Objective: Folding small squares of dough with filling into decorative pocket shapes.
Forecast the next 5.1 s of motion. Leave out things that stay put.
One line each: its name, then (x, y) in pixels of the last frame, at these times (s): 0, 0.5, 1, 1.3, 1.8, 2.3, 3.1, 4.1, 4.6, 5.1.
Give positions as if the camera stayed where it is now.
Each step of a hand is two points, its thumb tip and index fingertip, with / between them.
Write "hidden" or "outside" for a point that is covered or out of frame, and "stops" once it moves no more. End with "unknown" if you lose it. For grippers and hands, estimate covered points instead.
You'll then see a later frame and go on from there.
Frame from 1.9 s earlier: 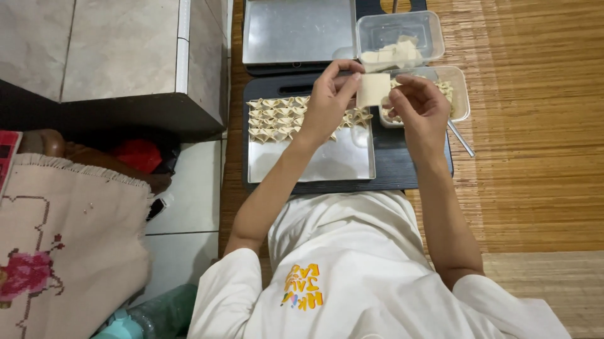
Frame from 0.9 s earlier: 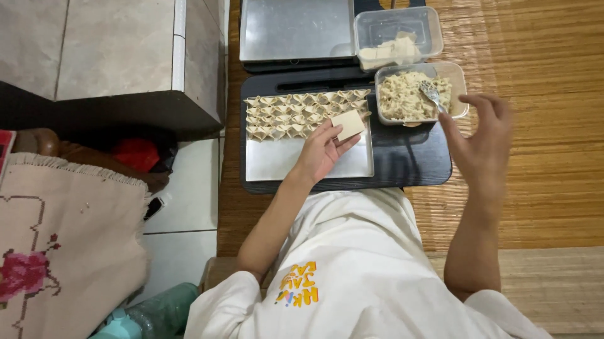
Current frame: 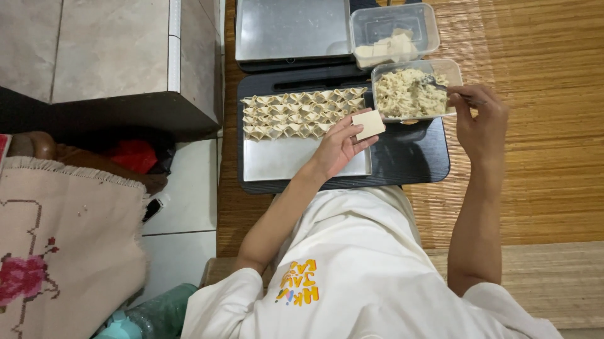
square dough wrapper: (369, 124) (370, 124) (370, 123) (371, 124) (370, 114) (381, 96) (379, 97) (345, 100) (348, 106) (351, 107)
metal fork: (453, 90) (483, 82) (473, 86) (469, 87) (493, 79) (443, 96) (425, 95) (461, 82) (448, 80) (448, 83)
left hand: (359, 129)/(370, 110) (362, 129)/(371, 110) (363, 130)/(372, 110) (363, 129)/(372, 110) (361, 123)/(368, 96) (367, 105)/(381, 71) (365, 108)/(378, 72) (337, 111)/(339, 78) (338, 119)/(340, 88) (341, 119)/(343, 87)
right hand: (452, 98)/(450, 90) (495, 74)/(491, 78) (490, 78)/(478, 81) (487, 79)/(472, 84) (529, 73)/(514, 74) (489, 95)/(478, 95) (469, 92)/(459, 91) (485, 77)/(476, 81) (468, 72)/(458, 74) (477, 70)/(460, 76)

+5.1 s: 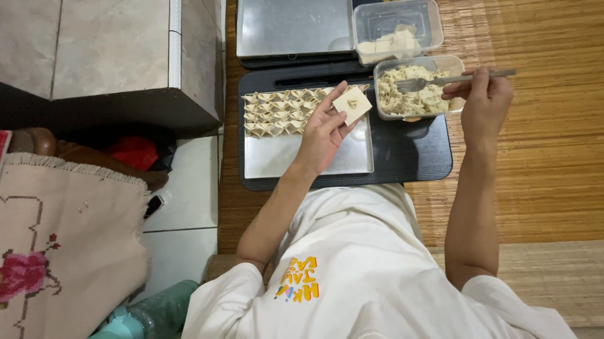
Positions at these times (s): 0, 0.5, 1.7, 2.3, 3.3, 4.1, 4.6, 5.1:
square dough wrapper: (353, 105) (354, 96) (368, 87) (344, 79) (342, 102) (356, 88) (360, 83) (355, 81)
metal fork: (454, 80) (463, 72) (427, 93) (472, 77) (449, 86) (441, 84) (415, 100) (419, 97)
left hand: (343, 117)/(345, 85) (345, 110)/(347, 75) (349, 100)/(340, 90) (331, 96)/(324, 83) (337, 118)/(328, 90) (350, 109)/(338, 68) (353, 107)/(348, 67) (346, 102)/(342, 71)
right hand: (481, 67)/(464, 73) (506, 69)/(489, 72) (468, 95)/(460, 94) (515, 83)/(498, 81) (474, 76)/(454, 82) (486, 88)/(468, 87) (448, 107)/(442, 104) (469, 96)/(465, 91)

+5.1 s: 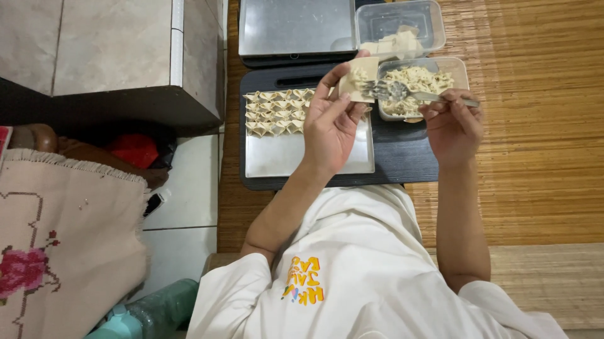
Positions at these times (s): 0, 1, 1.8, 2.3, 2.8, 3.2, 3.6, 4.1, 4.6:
square dough wrapper: (359, 79) (345, 95) (352, 97) (364, 94) (367, 97) (363, 92) (350, 81) (357, 87) (351, 92)
metal fork: (422, 96) (466, 88) (467, 84) (449, 93) (428, 98) (428, 96) (436, 97) (449, 90) (465, 78)
left hand: (350, 100)/(346, 68) (337, 110)/(327, 69) (345, 113)/(338, 72) (354, 113)/(350, 70) (355, 118)/(353, 69) (351, 112)/(349, 68) (349, 106)/(331, 57) (338, 93)/(344, 61) (325, 92)/(343, 64)
right hand: (473, 96)/(468, 91) (494, 80)/(480, 84) (510, 77)/(490, 80) (501, 98)/(483, 99) (469, 95)/(460, 98) (474, 93)/(465, 96) (482, 99)/(475, 100) (499, 94)/(490, 89) (489, 88)/(484, 83)

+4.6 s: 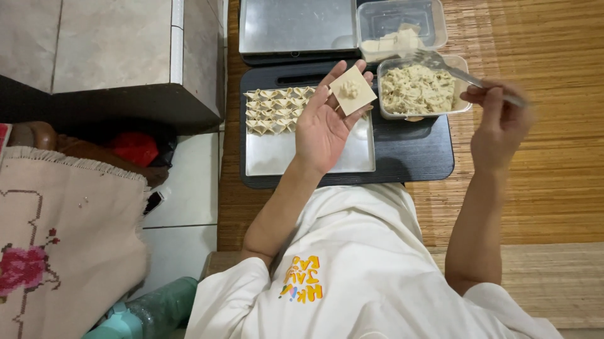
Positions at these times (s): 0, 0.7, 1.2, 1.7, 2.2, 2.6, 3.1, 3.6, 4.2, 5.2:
square dough wrapper: (352, 90) (338, 97) (334, 100) (339, 100) (344, 100) stops
metal fork: (467, 77) (467, 88) (458, 90) (471, 88) (499, 80) (466, 92) (475, 88) (475, 86) (501, 85) (485, 84)
left hand: (327, 90)/(344, 62) (327, 100)/(329, 72) (324, 105)/(325, 75) (330, 105)/(329, 75) (337, 105)/(336, 75) stops
right hand: (491, 87)/(487, 82) (497, 87)/(485, 90) (480, 83)/(472, 88) (499, 83)/(486, 85) (544, 75)/(520, 80) (488, 83)/(480, 89) (513, 80)/(495, 85) (513, 82)/(495, 86) (527, 81)/(517, 83) (527, 81)/(512, 85)

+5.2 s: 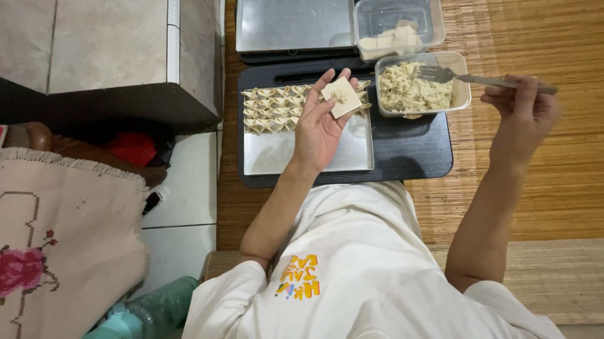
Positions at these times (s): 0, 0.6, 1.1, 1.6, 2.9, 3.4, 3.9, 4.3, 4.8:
square dough wrapper: (341, 97) (351, 90) (339, 94) (344, 93) (359, 76) (354, 74) (337, 80) (341, 85) (352, 101)
metal fork: (483, 80) (486, 76) (498, 83) (499, 74) (418, 91) (416, 92) (458, 90) (450, 97) (450, 97)
left hand: (334, 104)/(332, 72) (342, 97)/(341, 73) (329, 100)/(327, 79) (334, 99)/(334, 72) (356, 96)/(342, 66) (351, 94)/(336, 68) (341, 108)/(318, 75) (347, 113)/(320, 85) (360, 115)/(337, 104)
right hand: (525, 76)/(510, 81) (546, 77)/(524, 75) (534, 79)/(519, 82) (557, 78)/(538, 76) (463, 100)/(456, 95) (463, 100)/(454, 95) (483, 98)/(478, 93) (468, 103)/(473, 99) (369, 119)/(375, 108)

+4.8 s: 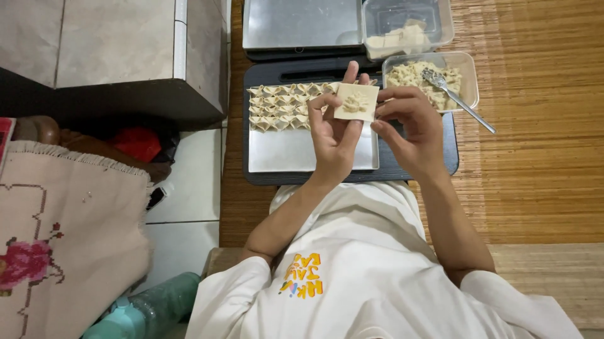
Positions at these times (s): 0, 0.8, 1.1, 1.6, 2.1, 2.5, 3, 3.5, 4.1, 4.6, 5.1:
square dough wrapper: (357, 102) (369, 110) (370, 112) (372, 111) (372, 111) (373, 110) (372, 113) (375, 112) (374, 112) (369, 96) (372, 97)
left hand: (364, 116)/(342, 105) (376, 127)/(346, 88) (372, 127)/(356, 95) (380, 124)/(365, 98) (377, 121)/(361, 92) (376, 120)/(356, 89) (375, 123)/(354, 90) (371, 121)/(354, 92) (375, 122)/(358, 90) (367, 104)/(352, 90) (360, 100)/(355, 93)
right hand: (373, 120)/(380, 110) (375, 125)/(392, 112) (374, 122)/(386, 114) (381, 117)/(391, 113) (384, 116)/(393, 113) (383, 115)/(392, 113) (378, 119)/(389, 116) (382, 118)/(392, 114) (382, 117)/(392, 115) (372, 123)/(377, 113) (388, 117)/(385, 107)

